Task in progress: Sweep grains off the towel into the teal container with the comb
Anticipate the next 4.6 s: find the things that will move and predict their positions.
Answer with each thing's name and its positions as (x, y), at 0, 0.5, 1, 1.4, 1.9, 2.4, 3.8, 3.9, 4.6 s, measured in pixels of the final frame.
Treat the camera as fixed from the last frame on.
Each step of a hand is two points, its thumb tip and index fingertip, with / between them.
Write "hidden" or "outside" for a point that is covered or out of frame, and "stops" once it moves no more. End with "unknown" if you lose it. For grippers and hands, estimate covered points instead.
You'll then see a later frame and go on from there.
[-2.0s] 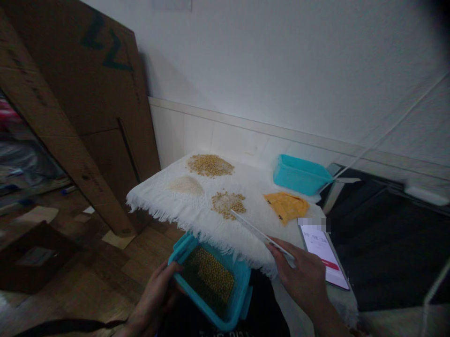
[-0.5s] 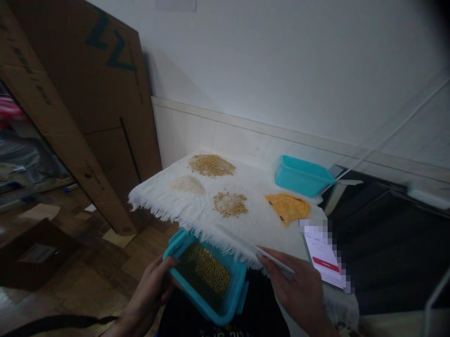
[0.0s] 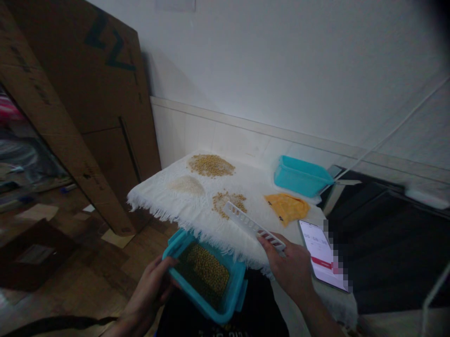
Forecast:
white slotted plastic comb: (253, 228) (251, 230) (245, 231) (241, 241) (256, 211) (248, 219) (245, 224) (244, 225) (242, 234)
left hand: (178, 257)/(176, 267) (178, 258)/(174, 268) (178, 257)/(175, 268) (175, 256)/(174, 265) (176, 253)/(173, 265) (178, 252)/(175, 265) (181, 250)/(177, 258) (181, 249)/(177, 257) unknown
right hand: (263, 234)/(258, 235) (262, 235)/(256, 237) (256, 234)/(250, 235) (253, 243)/(241, 240) (268, 219)/(269, 222) (261, 227)/(260, 231) (256, 230)/(256, 234) (255, 231)/(255, 234) (254, 235)/(250, 236)

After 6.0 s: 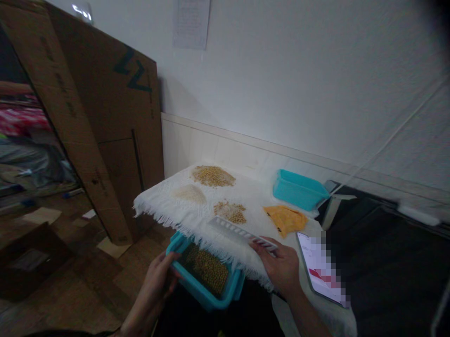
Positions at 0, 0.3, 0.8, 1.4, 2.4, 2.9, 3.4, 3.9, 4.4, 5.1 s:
white slotted plastic comb: (243, 237) (261, 231) (249, 225) (239, 223) (236, 225) (234, 228) (231, 231) (228, 229) (222, 233) (231, 219)
right hand: (253, 241)/(249, 241) (267, 237)/(267, 237) (258, 233)/(257, 233) (248, 230)/(247, 232) (246, 233)/(244, 232) (243, 235)/(242, 235) (243, 237)/(240, 236) (237, 235)/(235, 235) (233, 239)/(230, 239) (240, 222)/(239, 221)

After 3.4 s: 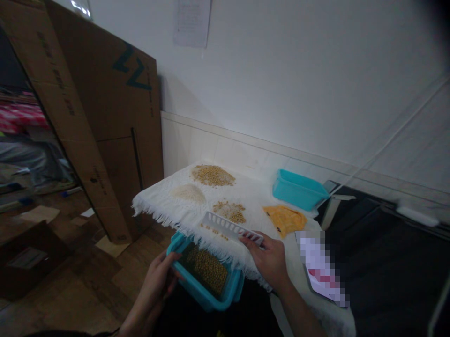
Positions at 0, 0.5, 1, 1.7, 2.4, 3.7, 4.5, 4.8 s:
white slotted plastic comb: (231, 230) (228, 229) (222, 233) (231, 218) (231, 198) (253, 204) (259, 219) (253, 218)
small pile of mixed soybeans and rice: (229, 211) (229, 211) (229, 211) hidden hidden (239, 206) (233, 211) (235, 212)
right hand: (243, 237)/(240, 236) (237, 234)/(235, 235) (232, 239)/(230, 238) (240, 221)/(239, 221) (236, 199)/(237, 201) (253, 213)/(251, 209) (265, 224)/(264, 223) (260, 222)/(257, 221)

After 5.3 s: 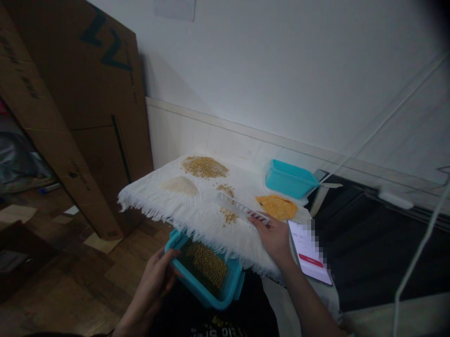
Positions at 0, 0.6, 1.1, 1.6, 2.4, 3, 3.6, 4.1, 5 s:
white slotted plastic comb: (243, 211) (237, 211) (239, 212) (242, 220) (241, 219) (238, 218) (251, 227) (256, 246) (261, 243)
right hand: (251, 216)/(248, 214) (247, 216)/(244, 213) (248, 215)/(246, 214) (252, 227)/(249, 224) (251, 225)/(248, 223) (248, 224)/(245, 223) (258, 233)/(257, 233) (266, 256)/(261, 253) (268, 253)/(265, 249)

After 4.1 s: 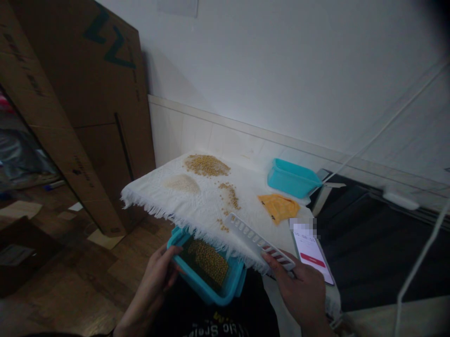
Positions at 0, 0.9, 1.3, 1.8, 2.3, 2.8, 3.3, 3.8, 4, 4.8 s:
white slotted plastic comb: (258, 244) (263, 242) (264, 245) (247, 237) (238, 246) (252, 229) (247, 228) (243, 226) (240, 226) (232, 249)
right hand: (268, 255)/(263, 251) (270, 251)/(267, 248) (270, 260)/(268, 256) (255, 250)/(251, 246) (250, 255)/(243, 251) (259, 238)/(257, 234) (254, 238)/(252, 234) (251, 236)/(248, 234) (249, 235)/(247, 232) (244, 254)/(235, 249)

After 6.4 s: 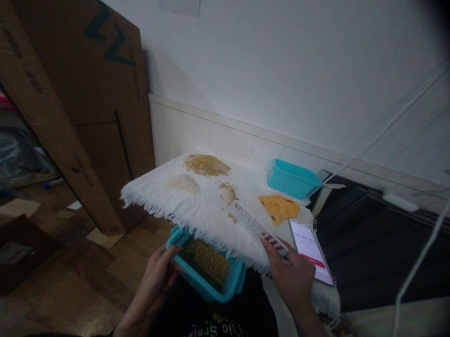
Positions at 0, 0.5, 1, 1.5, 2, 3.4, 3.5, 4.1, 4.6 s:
white slotted plastic comb: (259, 230) (256, 230) (256, 230) (250, 233) (242, 236) (230, 221) (228, 225) (228, 232) (259, 218)
right hand: (266, 239)/(263, 236) (262, 240)/(260, 237) (263, 239)/(261, 236) (261, 240)/(256, 239) (253, 243)/(247, 240) (239, 228)/(234, 226) (239, 231)/(234, 229) (237, 241)/(230, 238) (266, 225)/(267, 225)

